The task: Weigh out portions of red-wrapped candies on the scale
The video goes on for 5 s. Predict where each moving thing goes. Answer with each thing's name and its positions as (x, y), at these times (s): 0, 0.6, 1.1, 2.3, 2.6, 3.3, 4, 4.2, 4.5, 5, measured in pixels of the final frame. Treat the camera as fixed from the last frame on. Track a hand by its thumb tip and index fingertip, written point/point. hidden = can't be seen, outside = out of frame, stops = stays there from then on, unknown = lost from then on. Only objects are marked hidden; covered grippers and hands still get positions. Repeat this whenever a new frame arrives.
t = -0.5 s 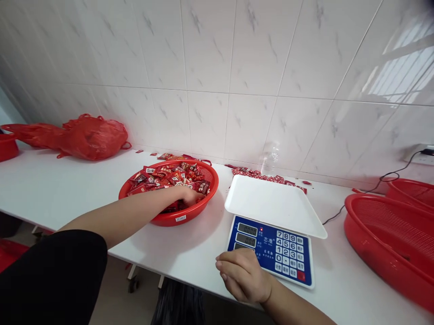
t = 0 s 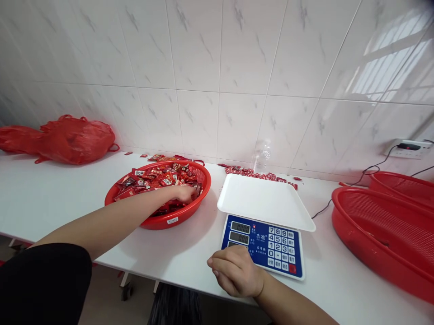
small red candy packet: hidden (223, 174) (243, 200) stops
red and gold candy packet: hidden (228, 169) (269, 195) stops
handful of red-wrapped candies: hidden hidden hidden hidden hidden (192, 164) (246, 172) (245, 170) (242, 190) (242, 191)
right hand: (219, 271)/(208, 265) (217, 266)/(208, 259) (219, 266)/(209, 259) (215, 267)/(207, 259) (214, 266)/(207, 259) (214, 268)/(208, 260) (214, 264)/(209, 255) stops

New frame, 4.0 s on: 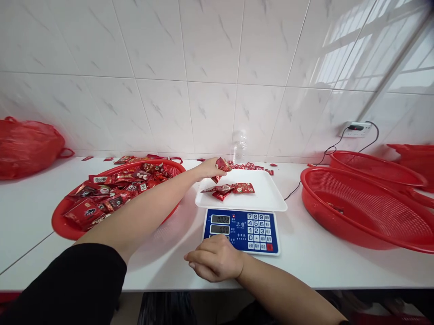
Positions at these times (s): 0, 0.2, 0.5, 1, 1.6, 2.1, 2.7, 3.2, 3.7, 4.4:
handful of red-wrapped candies: (221, 167) (220, 165) (219, 185) (219, 187) hidden hidden (217, 184) stops
left hand: (227, 176)/(227, 169) (227, 172)/(226, 165) (227, 173)/(225, 165) (235, 187)/(233, 173) (246, 194)/(240, 191) (248, 190)/(248, 186) (213, 170)/(211, 171) (208, 189)/(220, 183) (205, 188)/(219, 182) (242, 188)/(246, 187)
right hand: (191, 267)/(186, 259) (191, 267)/(185, 258) (191, 267)/(185, 258) (191, 266)/(185, 257) (190, 266)/(185, 257) (189, 271)/(184, 260) (187, 276)/(183, 266) stops

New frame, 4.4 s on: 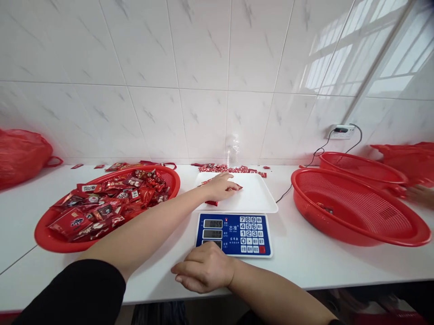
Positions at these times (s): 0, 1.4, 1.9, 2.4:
left hand: (234, 192)/(239, 191) (158, 210)/(159, 202) (152, 215)/(150, 215) (152, 187)/(151, 189)
right hand: (177, 283)/(173, 271) (177, 289)/(173, 281) (177, 289)/(171, 282) (177, 285)/(171, 279)

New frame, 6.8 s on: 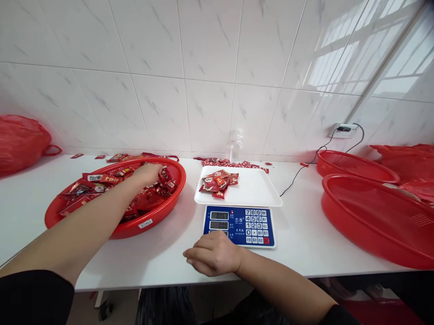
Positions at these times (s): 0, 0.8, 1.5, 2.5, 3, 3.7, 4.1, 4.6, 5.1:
handful of red-wrapped candies: (214, 182) (213, 185) (232, 170) hidden hidden hidden hidden hidden hidden
red candy packet with white label: (163, 172) (164, 171) (186, 182) (189, 182) (190, 183) (196, 185) (206, 182) (220, 193) (220, 193)
left hand: (161, 177)/(161, 175) (171, 162)/(166, 160) (188, 179)/(185, 175) (193, 180)/(189, 177) (194, 181)/(191, 179) (199, 184)/(197, 181) (207, 183)/(207, 177) (197, 195)/(197, 176) (164, 190)/(166, 177)
right hand: (189, 264)/(185, 256) (202, 192)/(204, 179) (236, 166)/(232, 160) unknown

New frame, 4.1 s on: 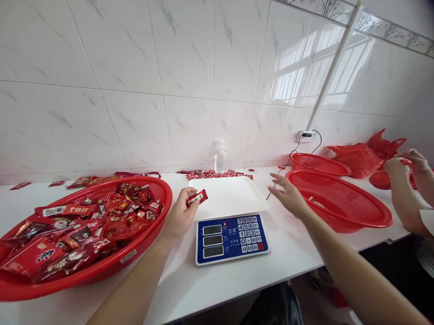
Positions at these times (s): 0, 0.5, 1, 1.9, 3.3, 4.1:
red candy packet with white label: (197, 198) (213, 208) stops
few red-wrapped candies: hidden hidden hidden hidden (134, 199) (203, 183)
left hand: (198, 199)/(198, 192) (190, 213)/(187, 193) (151, 213)/(152, 198) (151, 228)/(142, 232) (139, 208)/(136, 204) (208, 188)/(207, 182)
right hand: (271, 186)/(271, 174) (280, 178)/(264, 173) (274, 178)/(272, 175) (220, 306)/(206, 308) outside/(197, 320) (223, 322)/(189, 309)

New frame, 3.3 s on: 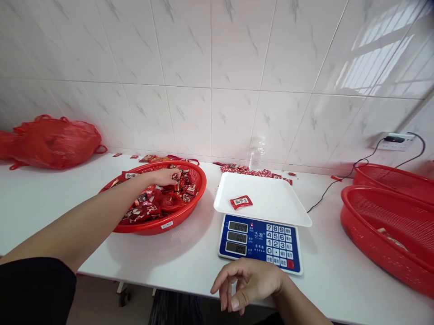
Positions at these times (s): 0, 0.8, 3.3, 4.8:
few red-wrapped candies: (176, 176) (234, 174) (242, 186) (242, 186)
left hand: (179, 184)/(178, 180) (240, 181)/(239, 174) unknown
right hand: (235, 317)/(212, 298) (236, 314)/(207, 284) outside/(205, 290) outside/(204, 286)

